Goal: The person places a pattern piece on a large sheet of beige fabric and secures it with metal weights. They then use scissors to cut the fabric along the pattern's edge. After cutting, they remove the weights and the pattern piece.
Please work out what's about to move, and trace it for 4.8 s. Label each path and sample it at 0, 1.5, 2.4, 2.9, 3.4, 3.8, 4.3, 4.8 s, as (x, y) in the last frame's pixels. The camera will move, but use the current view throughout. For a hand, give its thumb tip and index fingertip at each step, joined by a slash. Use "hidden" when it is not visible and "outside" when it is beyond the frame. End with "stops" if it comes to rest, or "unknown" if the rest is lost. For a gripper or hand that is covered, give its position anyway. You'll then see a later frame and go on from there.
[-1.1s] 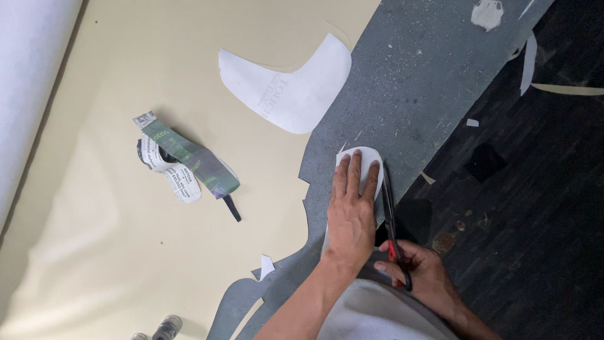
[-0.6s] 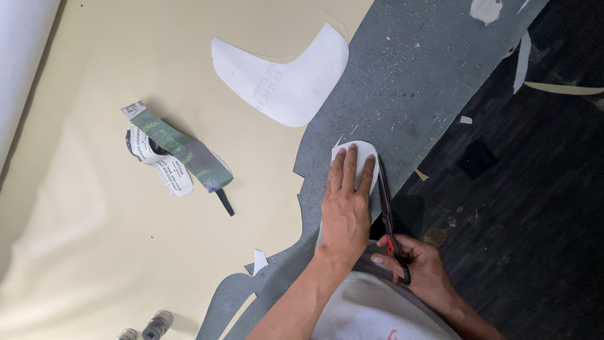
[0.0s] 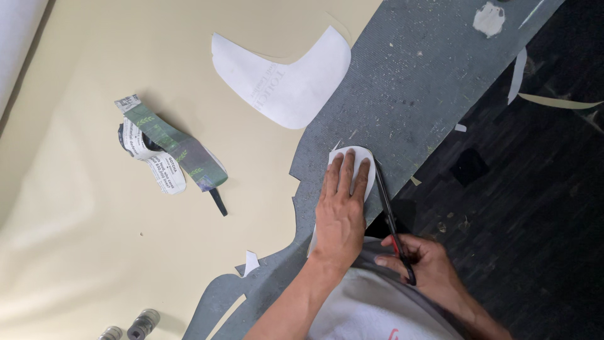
scissors with red and black handles: (392, 225) (420, 207) (442, 195) (448, 115) (419, 83) stops
rounded white pattern piece with fabric: (349, 184) (353, 179) (354, 181) (352, 182) (344, 187) (352, 195) (349, 197) (347, 214)
metal socket weight: hidden hidden hidden hidden (346, 218) (356, 206) (369, 190) (400, 124)
left hand: (351, 201)/(364, 158) (356, 201)/(361, 154) (358, 200)/(363, 153) (344, 188)/(332, 162) (352, 236)/(340, 196) (360, 243)/(342, 196) (356, 236)/(333, 190) (334, 232)/(329, 228)
right hand: (380, 263)/(384, 251) (419, 246)/(426, 234) (445, 233)/(450, 217) (451, 165)/(473, 142) (390, 171)/(374, 142) (375, 223)/(362, 192) (367, 202)/(364, 178) (374, 198)/(362, 182)

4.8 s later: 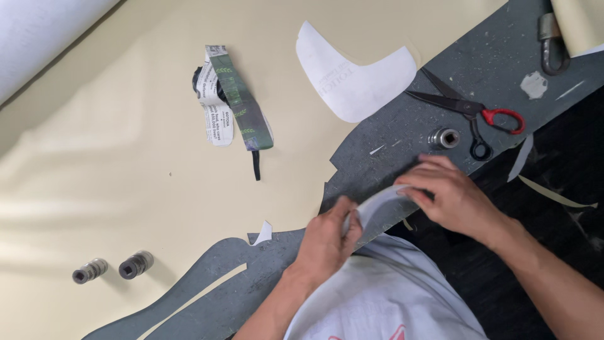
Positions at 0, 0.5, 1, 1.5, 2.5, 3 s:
scissors with red and black handles: (470, 108) (470, 108) (470, 108) (474, 111) (406, 251) (397, 244)
rounded white pattern piece with fabric: (372, 206) (355, 188) (360, 189) (360, 189) (352, 195) (351, 195)
left hand: (356, 218)/(352, 214) (370, 203)/(368, 182) (375, 206)/(370, 184) (379, 205)/(369, 188) (358, 209)/(385, 173) (360, 210)/(389, 177)
right hand: (400, 198)/(393, 181) (382, 173)/(383, 155) (502, 140)/(514, 123) (487, 154)/(493, 120) (398, 299)/(400, 284) (378, 284)/(384, 270)

